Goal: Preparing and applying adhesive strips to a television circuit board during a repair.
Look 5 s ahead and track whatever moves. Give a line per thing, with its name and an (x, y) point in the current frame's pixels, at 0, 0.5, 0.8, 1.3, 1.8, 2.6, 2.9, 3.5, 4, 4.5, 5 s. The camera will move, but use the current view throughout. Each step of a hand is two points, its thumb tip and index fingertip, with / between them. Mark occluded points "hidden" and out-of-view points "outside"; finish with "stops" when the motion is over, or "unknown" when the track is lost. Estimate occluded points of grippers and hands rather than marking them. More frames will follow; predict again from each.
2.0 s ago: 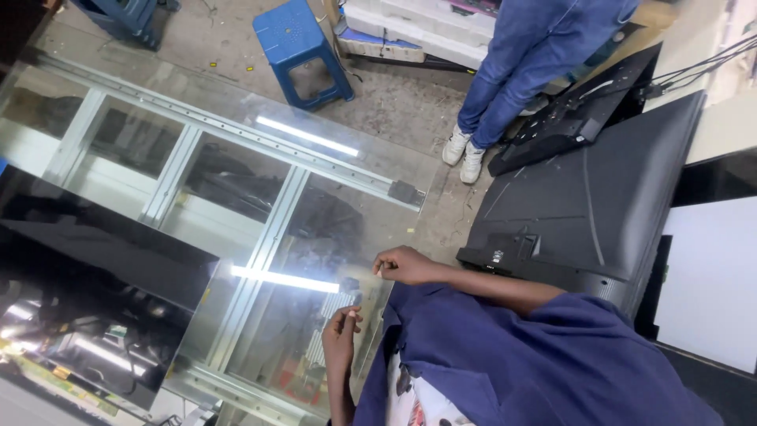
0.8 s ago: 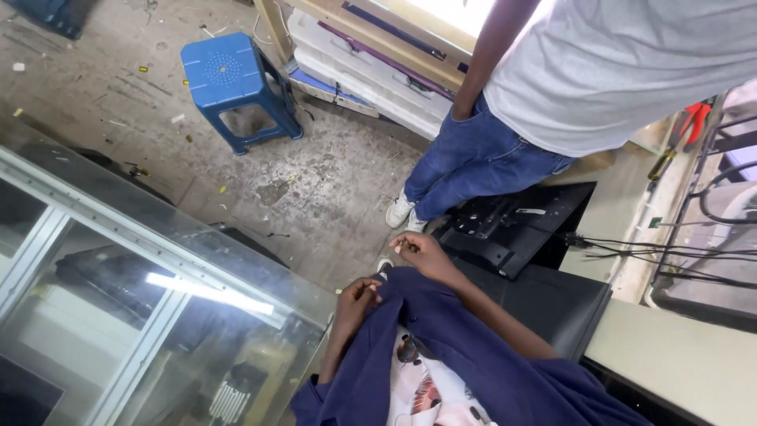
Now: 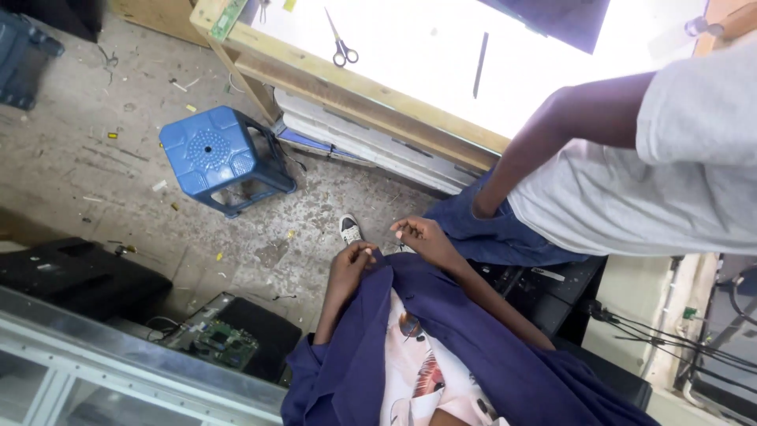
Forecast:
small white cotton wad: (399, 233) (415, 98) (442, 22) (434, 6) (442, 10) (472, 25) (480, 28) (523, 45) (506, 22) stops
thin wooden toothpick: hidden hidden hidden (415, 9) (415, 9) (421, 7) outside outside outside stops
short dark green circuit strip: (480, 65) (480, 65) (480, 65) (480, 65) (480, 65) (480, 45) (481, 46) (523, 52) (525, 45) stops
left hand: (368, 251)/(376, 248) (343, 128)/(348, 128) (349, 82)/(353, 85) (353, 40)/(361, 18) (345, 6)/outside (409, 8)/(407, 9) outside outside outside outside outside
right hand: (398, 234)/(394, 229) (414, 102)/(411, 95) (443, 23)/(441, 18) (435, 3)/(434, 4) (442, 11)/(441, 11) (473, 28)/(472, 22) (482, 30)/(481, 26) (529, 44)/(528, 45) (510, 19)/(510, 22) (506, 26)/(506, 25) (505, 26)/(505, 25)

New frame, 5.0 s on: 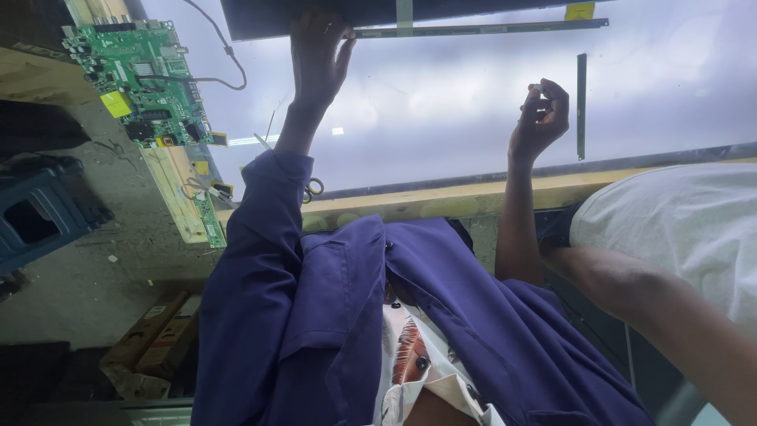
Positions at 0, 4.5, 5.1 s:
small white cotton wad: (535, 88) hidden (336, 30)
long narrow green circuit board: (479, 28) (443, 30) (443, 30)
left hand: (349, 35)/(347, 38) (316, 55)/(324, 30) (329, 70)/(326, 40)
right hand: (540, 88)/(540, 85) outside (340, 26)/(339, 34)

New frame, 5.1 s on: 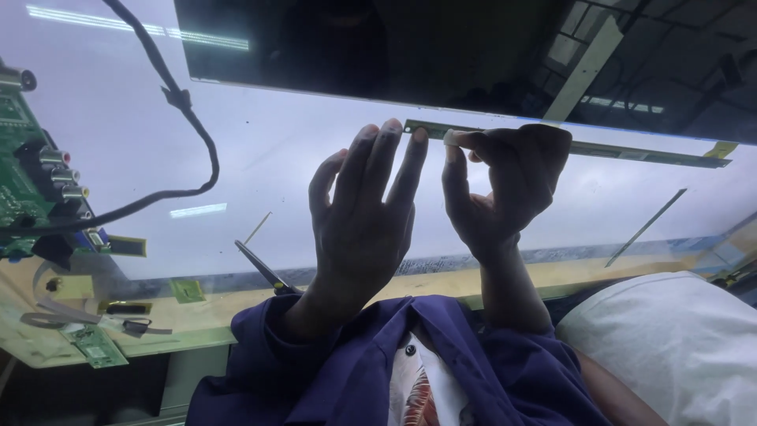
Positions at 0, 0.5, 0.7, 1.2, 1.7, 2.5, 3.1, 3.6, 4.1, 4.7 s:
small white cotton wad: (452, 137) (449, 129) (438, 124) (442, 124) (483, 131) (489, 128) (516, 163) (505, 151) (471, 130) (465, 129)
left hand: (393, 171)/(416, 136) (387, 169)/(414, 134) (395, 166)/(414, 133) (392, 167)/(418, 133) (391, 169)/(419, 135) (396, 167)/(423, 135) (409, 169)/(428, 136) (408, 167)/(430, 134) (400, 171)/(424, 134) (398, 171)/(421, 135)
right hand: (462, 135)/(457, 148) (453, 124)/(451, 135) (447, 120)/(446, 133) (454, 114)/(450, 139) (494, 128)/(488, 148) (493, 122)/(487, 151) (525, 158)/(526, 175) (517, 143)/(509, 161) (476, 121)/(475, 146) (472, 119)/(472, 146)

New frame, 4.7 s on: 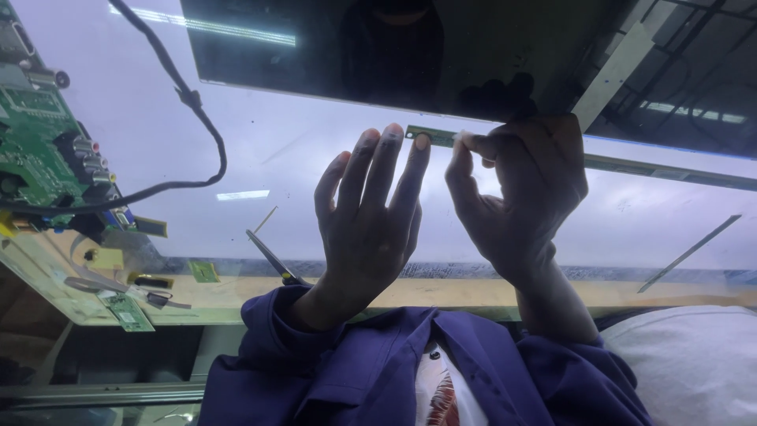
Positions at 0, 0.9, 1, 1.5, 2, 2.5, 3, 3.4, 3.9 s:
small white cotton wad: (460, 138) (475, 138) (460, 139) (521, 149) (678, 227) hidden hidden hidden hidden
short dark green circuit strip: (691, 252) (691, 252) (691, 252) (691, 252) (691, 252) (691, 252) (706, 254) outside (636, 183)
left hand: (397, 176)/(419, 142) (400, 181)/(423, 140) (402, 181)/(423, 141) (405, 177)/(422, 141) (435, 188)/(435, 152) (457, 201)/(451, 153) (443, 195)/(439, 150) (415, 185)/(425, 145) (411, 186)/(421, 141)
right hand: (468, 129)/(467, 157) (479, 127)/(476, 157) (473, 128)/(472, 156) (526, 145)/(522, 170) (681, 225)/(683, 231) outside (729, 266)/(723, 269) (709, 236)/(707, 252) (611, 169)/(628, 168)

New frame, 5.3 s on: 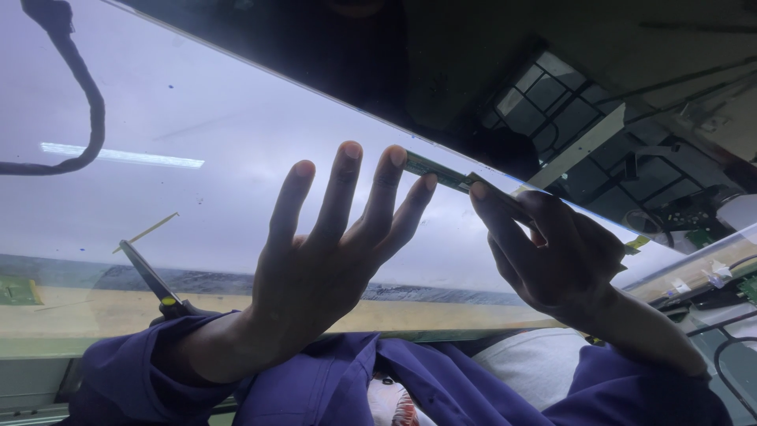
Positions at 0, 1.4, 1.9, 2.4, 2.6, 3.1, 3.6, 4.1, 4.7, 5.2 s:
short dark green circuit strip: (532, 218) (532, 223) (530, 221) (531, 216) (529, 218) (529, 220) (526, 219) (525, 217) (518, 239) (503, 231)
left hand: (370, 199)/(426, 175) (348, 201)/(425, 179) (338, 205)/(423, 179) (326, 213)/(423, 179) (319, 220)/(425, 177) (321, 219)/(424, 178) (336, 206)/(424, 177) (343, 203)/(424, 176) (330, 205)/(427, 172) (353, 201)/(423, 175)
right hand: (484, 197)/(477, 187) (487, 198)/(480, 183) (488, 198)/(478, 189) (495, 201)/(478, 186) (492, 197)/(477, 186) (510, 196)/(474, 184) (504, 191)/(472, 183) (513, 191)/(470, 181) (497, 226)/(498, 200) (517, 238)/(486, 226)

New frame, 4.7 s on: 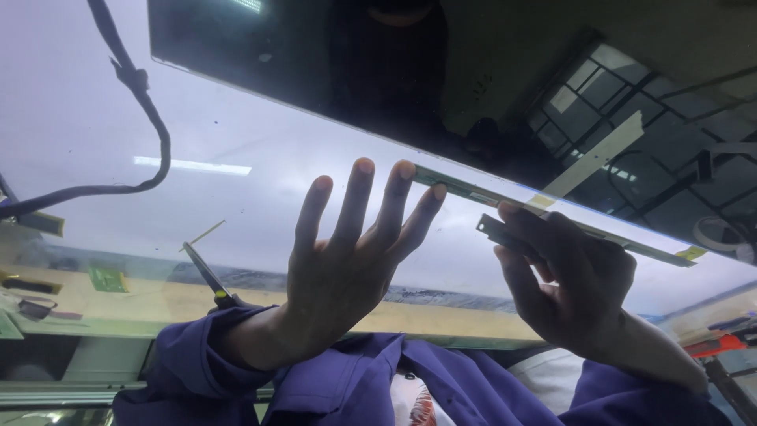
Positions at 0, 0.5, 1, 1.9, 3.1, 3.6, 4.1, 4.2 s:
short dark green circuit strip: (532, 247) (515, 245) (468, 258) (437, 285) (533, 232) (528, 223) (522, 223) (516, 220)
left hand: (349, 217)/(433, 186) (371, 213)/(428, 189) (417, 266)/(414, 250) (389, 308)/(379, 311) (431, 225)/(453, 202) (441, 232)/(455, 198) stops
right hand: (503, 236)/(501, 211) (518, 248)/(491, 235) (473, 262)/(454, 247) (445, 293)/(429, 272) (501, 203)/(498, 202) (502, 204)/(484, 198) (502, 208)/(480, 196) (502, 209)/(477, 194)

